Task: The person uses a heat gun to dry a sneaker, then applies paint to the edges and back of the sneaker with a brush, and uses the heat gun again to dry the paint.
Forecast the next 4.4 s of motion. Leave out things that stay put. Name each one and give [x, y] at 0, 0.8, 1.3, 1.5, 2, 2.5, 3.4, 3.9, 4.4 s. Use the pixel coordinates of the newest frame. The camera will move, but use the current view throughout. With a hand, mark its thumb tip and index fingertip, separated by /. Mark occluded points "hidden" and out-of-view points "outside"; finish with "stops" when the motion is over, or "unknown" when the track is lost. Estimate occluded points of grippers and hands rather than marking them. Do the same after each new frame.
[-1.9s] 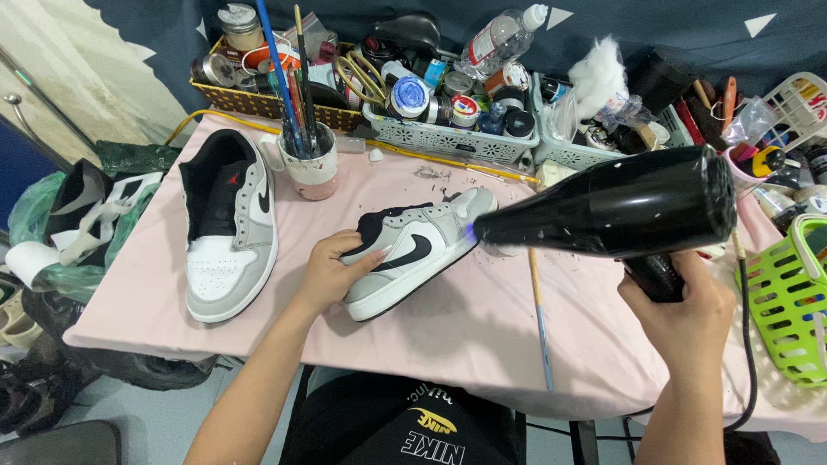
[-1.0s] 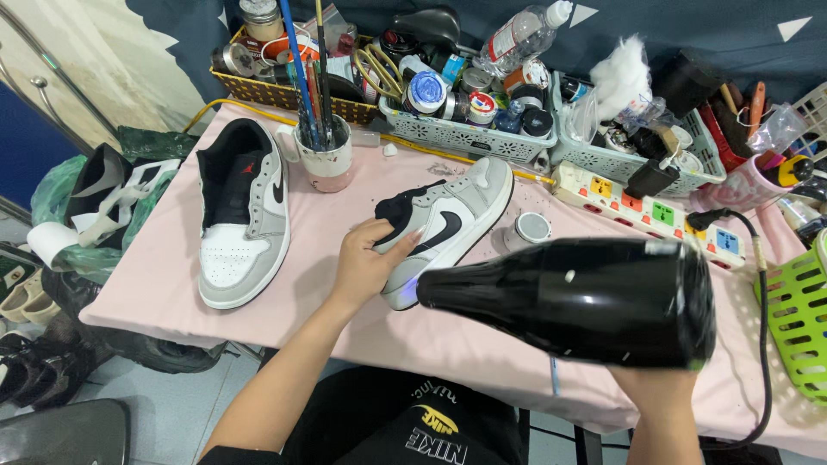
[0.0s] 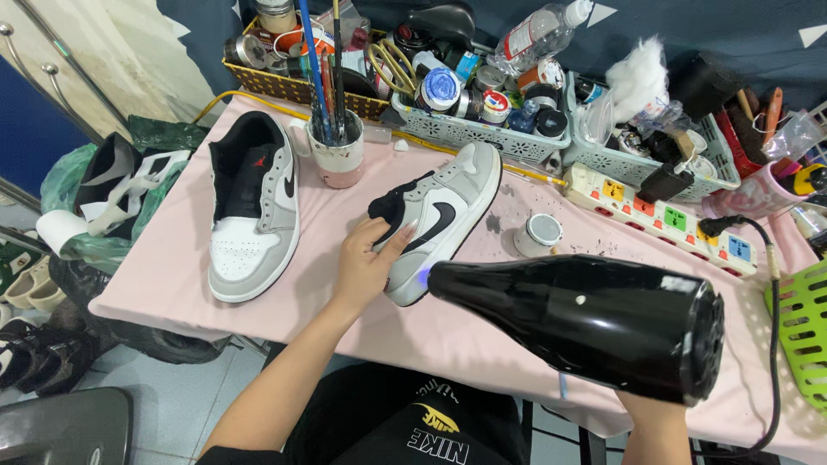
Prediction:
grey and white sneaker: [442, 222] [430, 224] [435, 227] [436, 227] [432, 229] [423, 233] [423, 246] stops
black hair dryer: [597, 323] [619, 276] [599, 274] [580, 289] [605, 305] [611, 305] [664, 266] [673, 268] [638, 289]
left hand: [411, 230]/[386, 248] [399, 234]/[375, 249] [401, 240]/[376, 254] [402, 238]/[376, 252] [399, 239]/[374, 251] [388, 243]/[366, 256] [379, 260]/[348, 266] [379, 259]/[348, 263] [388, 258]/[357, 264]
right hand: [609, 338]/[632, 305] [599, 308]/[635, 290] [587, 312]/[624, 298] [575, 326]/[617, 294] [602, 329]/[642, 302] [592, 329]/[661, 300] [641, 312]/[665, 315] [647, 314]/[671, 313] [613, 314]/[650, 310]

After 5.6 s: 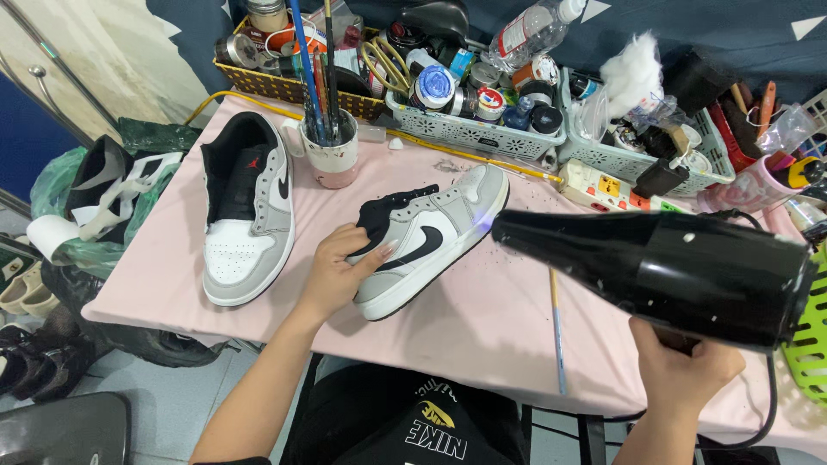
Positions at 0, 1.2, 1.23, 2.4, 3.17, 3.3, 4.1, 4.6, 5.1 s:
grey and white sneaker: [430, 239] [446, 235] [447, 235] [441, 238] [431, 243] [434, 242] [439, 236] [436, 239] [435, 244]
black hair dryer: [672, 274] [587, 335] [587, 335] [597, 323] [667, 271] [648, 283] [602, 322] [630, 288] [656, 264]
left hand: [391, 252]/[365, 262] [412, 244]/[388, 255] [411, 244]/[388, 255] [406, 247]/[385, 258] [392, 255]/[369, 263] [399, 252]/[376, 259] [405, 243]/[379, 259] [398, 246]/[371, 262] [399, 254]/[377, 267]
right hand: [642, 307]/[675, 303] [597, 354]/[641, 315] [598, 353]/[642, 315] [595, 338]/[641, 304] [647, 308]/[671, 310] [624, 312]/[657, 305] [611, 330]/[642, 303] [604, 313]/[653, 298] [636, 305]/[658, 305]

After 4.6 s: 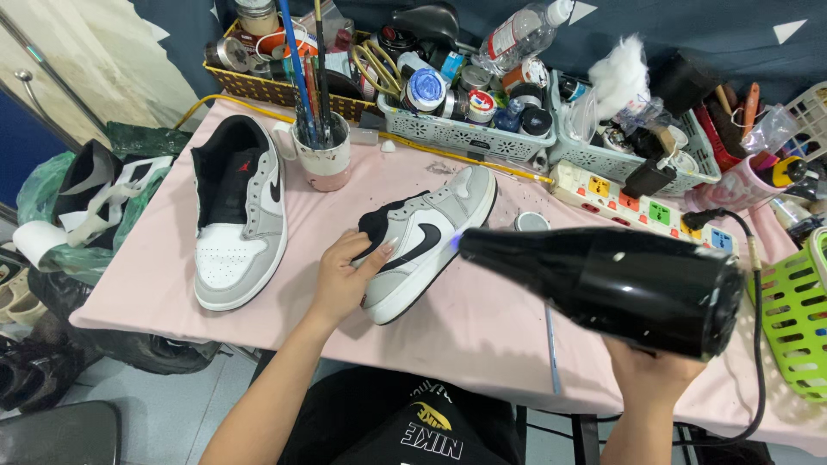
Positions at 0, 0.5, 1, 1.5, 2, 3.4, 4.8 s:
grey and white sneaker: [428, 240] [428, 246] [435, 241] [447, 239] [451, 240] [450, 239] [453, 226]
black hair dryer: [620, 285] [645, 261] [718, 221] [660, 248] stops
wooden paintbrush with blue end: [550, 325] [550, 325] [550, 325] [550, 325] [555, 316] [546, 255] [579, 363]
small white paint jar: [530, 223] [530, 223] [530, 223] [530, 223] [530, 223] [529, 233] [438, 266]
left hand: [390, 248]/[363, 265] [392, 257]/[369, 270] [392, 249]/[383, 263] [414, 259]/[401, 279] [416, 266]/[414, 284] [414, 274]/[407, 263] [400, 259]/[435, 234]
right hand: [595, 310]/[643, 295] [626, 302]/[647, 302] [681, 274]/[703, 286] [641, 291]/[664, 298] [542, 285]/[557, 265] [509, 248]/[565, 215] [535, 332]/[536, 332]

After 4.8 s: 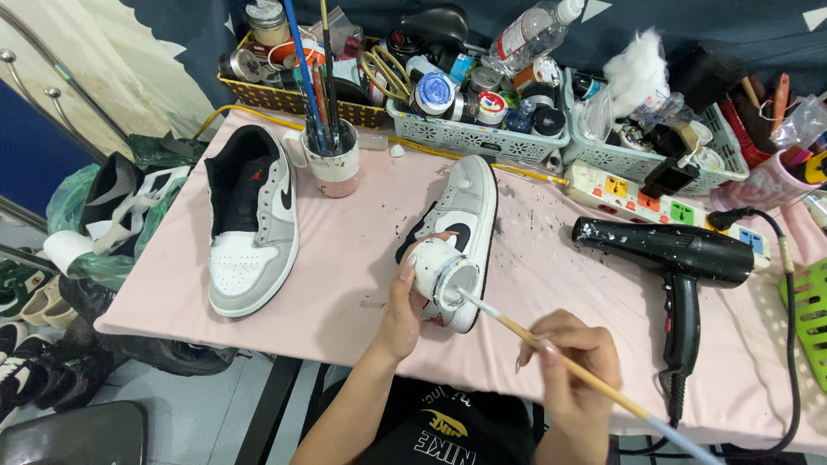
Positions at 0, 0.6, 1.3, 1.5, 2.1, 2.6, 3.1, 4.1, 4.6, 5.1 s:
grey and white sneaker: [456, 226] [456, 226] [456, 226] [456, 226] [456, 226] [456, 226] [456, 226] [476, 214] stops
wooden paintbrush with blue end: [581, 375] [564, 373] [628, 330] [618, 317] [618, 316] [677, 316] [672, 323] [643, 364] [618, 377] [610, 381]
small white paint jar: [442, 271] [436, 273] [430, 273] [430, 271] [421, 258] [372, 224] [355, 228] stops
left hand: [405, 263]/[442, 238] [400, 266]/[433, 237] [393, 265]/[431, 240] [395, 268]/[424, 236] [409, 270]/[397, 222] [384, 244]/[359, 210] [358, 261]/[309, 232] [487, 241]/[459, 227] [505, 235]/[477, 223] [504, 234]/[477, 221]
right hand: [543, 338]/[545, 338] [484, 302]/[505, 317] [569, 288]/[562, 312] [576, 281]/[569, 307] [576, 285]/[570, 301] [661, 282]/[640, 288] [612, 286]/[615, 286] [554, 323]/[572, 329] [541, 322]/[563, 328] [544, 330]/[563, 335]

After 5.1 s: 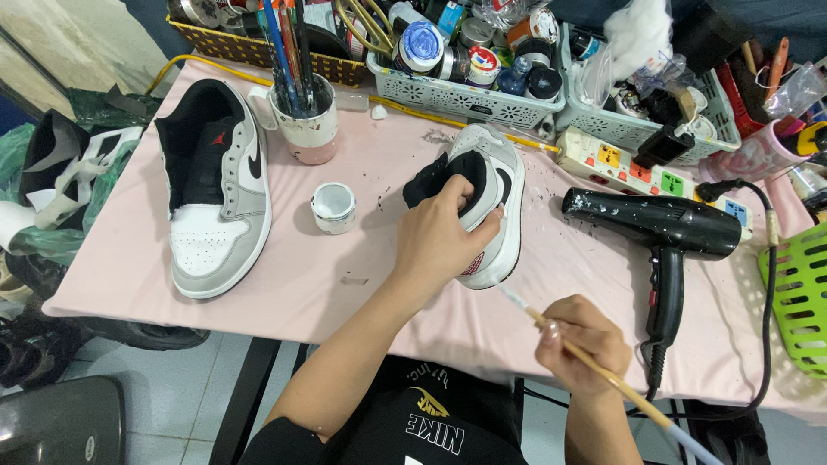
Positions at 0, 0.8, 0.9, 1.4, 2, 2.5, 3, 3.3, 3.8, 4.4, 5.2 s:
grey and white sneaker: [481, 204] [479, 208] [480, 208] [476, 210] [473, 211] [463, 214] [462, 209] [464, 206] stops
wooden paintbrush with blue end: [610, 377] [590, 382] [571, 380] [610, 379] [651, 372] [656, 331] [566, 388] [599, 382] [553, 387] [578, 386] [569, 383]
left hand: [499, 216]/[470, 199] [499, 214]/[469, 200] [499, 214]/[469, 201] [493, 218]/[463, 205] [486, 224]/[459, 215] [468, 230]/[440, 224] [471, 212]/[451, 202] [474, 205]/[450, 198] [477, 199]/[455, 193] stops
right hand: [540, 319]/[560, 327] [526, 320]/[550, 328] [509, 320]/[531, 327] [520, 315]/[538, 321] [540, 307]/[561, 316] [561, 294]/[581, 299] [501, 338]/[521, 341] [528, 324]/[554, 331] [505, 331]/[525, 337] [517, 321]/[539, 336] [511, 320]/[531, 329]

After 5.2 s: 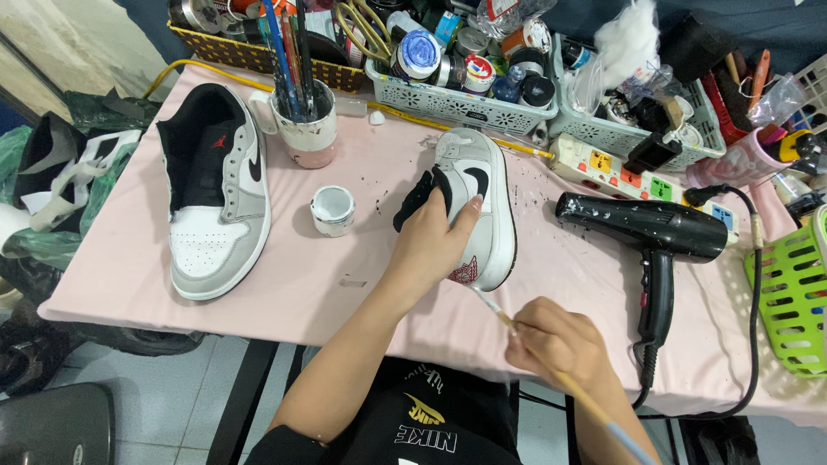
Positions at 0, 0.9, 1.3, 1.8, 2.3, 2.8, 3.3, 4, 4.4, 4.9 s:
grey and white sneaker: [470, 207] [467, 210] [467, 210] [461, 213] [518, 202] [505, 202] [493, 198] [487, 189] [486, 187] [490, 168]
wooden paintbrush with blue end: [566, 378] [629, 377] [610, 376] [659, 374] [653, 396] [658, 377] [660, 370] [667, 366] [688, 381] [736, 377]
left hand: [477, 201]/[453, 200] [475, 211]/[452, 201] [476, 212]/[451, 204] [465, 212]/[453, 192] [488, 173]/[497, 162] [451, 184]/[471, 172] [435, 184]/[452, 168] [453, 189]/[445, 157] [453, 190]/[441, 156] [512, 218]/[492, 171]
right hand: [509, 318]/[529, 327] [523, 313]/[537, 314] [515, 324]/[535, 321] [564, 316]/[588, 319] [647, 373]/[686, 390] [636, 343]/[671, 349] [624, 319]/[659, 326] [615, 296]/[650, 308] [653, 332]/[687, 338] [655, 290]/[696, 304]

